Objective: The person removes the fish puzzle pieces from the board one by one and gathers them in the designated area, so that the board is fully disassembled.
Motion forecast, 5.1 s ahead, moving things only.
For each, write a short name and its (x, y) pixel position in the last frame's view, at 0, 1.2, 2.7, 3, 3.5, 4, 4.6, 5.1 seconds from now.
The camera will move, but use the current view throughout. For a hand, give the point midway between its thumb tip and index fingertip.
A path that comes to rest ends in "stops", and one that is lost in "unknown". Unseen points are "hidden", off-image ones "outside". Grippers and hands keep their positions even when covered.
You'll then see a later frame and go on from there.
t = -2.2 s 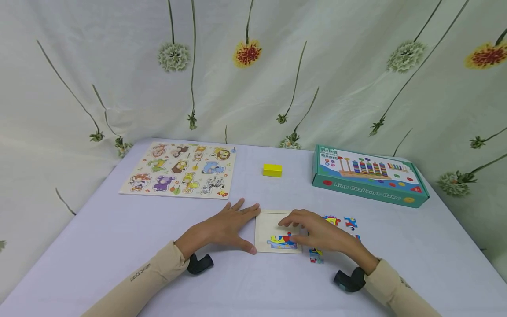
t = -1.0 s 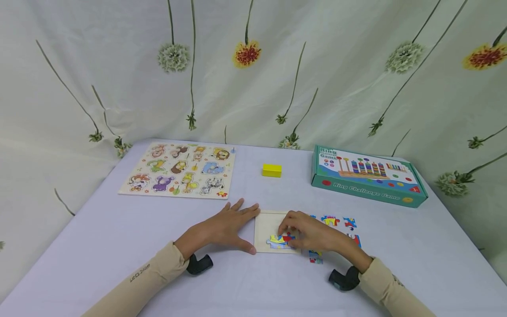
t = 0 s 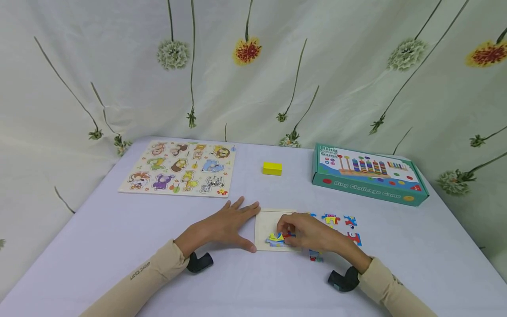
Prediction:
yellow and blue edge puzzle piece: (276, 239) (288, 234) (335, 248) (337, 250) (337, 254) stops
right hand: (271, 238) (284, 230) (331, 246) (333, 249) (332, 251) stops

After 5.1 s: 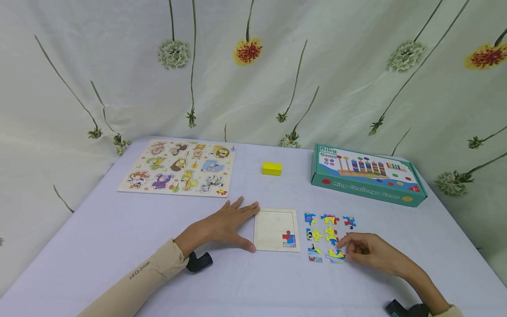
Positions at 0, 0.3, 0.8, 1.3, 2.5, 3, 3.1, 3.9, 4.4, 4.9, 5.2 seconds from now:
red and blue corner puzzle piece: (289, 239) (289, 239) (289, 239) (289, 239) (289, 238) (287, 238) (288, 238) (287, 238) (290, 241) (297, 239) (303, 239)
right hand: (331, 253) (331, 250) (308, 233) (283, 233) (280, 239) (277, 239) (277, 239) (277, 237) (280, 241) (286, 241) (291, 239)

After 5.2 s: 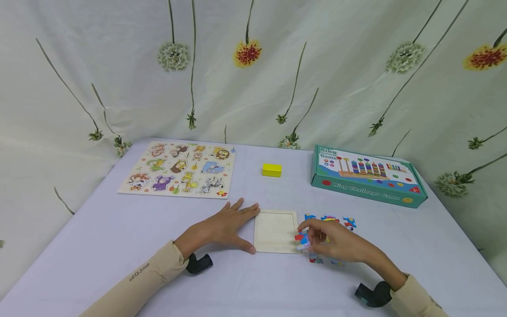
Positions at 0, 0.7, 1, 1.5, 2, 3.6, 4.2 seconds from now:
red and blue corner puzzle piece: (303, 240) (319, 240) (327, 240) (338, 245) (348, 250) (359, 259) hidden
right hand: (291, 241) (309, 241) (316, 241) (328, 245) (338, 248) (347, 258) unknown

